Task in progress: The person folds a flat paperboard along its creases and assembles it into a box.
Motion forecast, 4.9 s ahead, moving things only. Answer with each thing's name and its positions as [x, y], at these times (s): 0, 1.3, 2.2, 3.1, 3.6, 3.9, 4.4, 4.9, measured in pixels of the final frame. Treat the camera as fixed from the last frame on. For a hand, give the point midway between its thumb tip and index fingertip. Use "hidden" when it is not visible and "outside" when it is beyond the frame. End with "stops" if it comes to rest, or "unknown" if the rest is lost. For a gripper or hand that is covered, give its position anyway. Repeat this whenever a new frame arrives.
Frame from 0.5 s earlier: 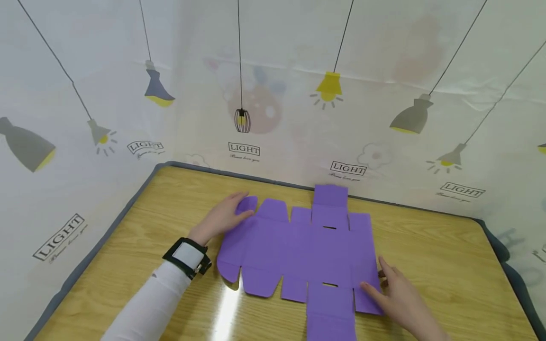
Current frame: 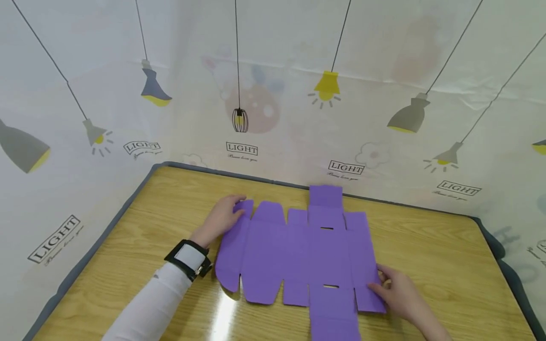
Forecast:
left hand: [247, 202] [239, 265] [257, 239] [253, 260] [253, 259] [260, 249] [312, 292] [315, 311]
right hand: [367, 269] [342, 202] [386, 244] [365, 222] [364, 221] [365, 221] [365, 213] [340, 207]

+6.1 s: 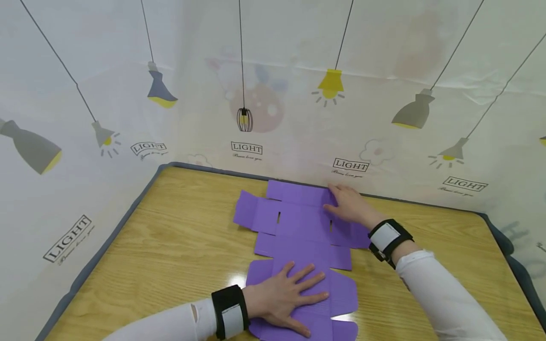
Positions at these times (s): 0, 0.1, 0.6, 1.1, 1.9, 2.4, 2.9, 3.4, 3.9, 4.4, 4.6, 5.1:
right hand: [325, 193] [326, 192] [329, 190] [332, 197] [334, 215] [333, 221] [334, 223] [331, 228] [328, 232] stops

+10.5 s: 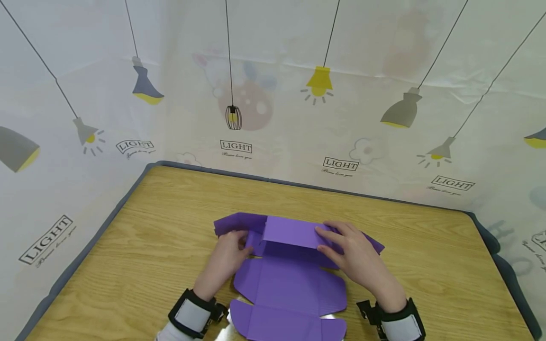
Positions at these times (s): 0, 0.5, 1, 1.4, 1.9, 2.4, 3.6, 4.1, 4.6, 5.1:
left hand: [254, 242] [262, 240] [264, 242] [264, 241] [265, 243] [265, 242] [260, 232] [241, 215] [237, 224] [251, 238]

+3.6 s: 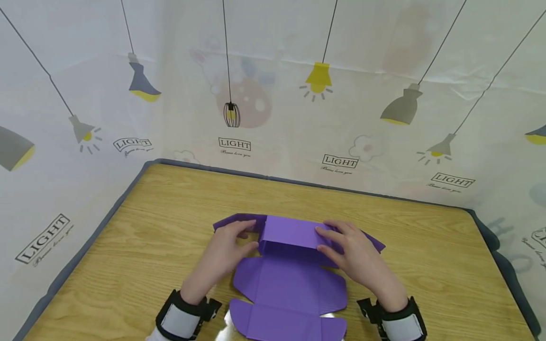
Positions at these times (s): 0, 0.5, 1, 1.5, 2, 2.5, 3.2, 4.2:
left hand: [259, 230] [240, 213] [236, 222] [250, 236] [250, 241] [252, 240] [252, 239] [249, 244]

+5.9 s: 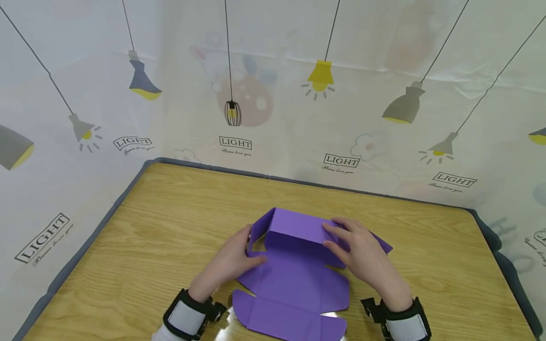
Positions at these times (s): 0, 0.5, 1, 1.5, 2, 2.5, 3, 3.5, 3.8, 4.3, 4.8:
left hand: [265, 238] [267, 244] [270, 237] [279, 231] [277, 226] [279, 225] [278, 225] stops

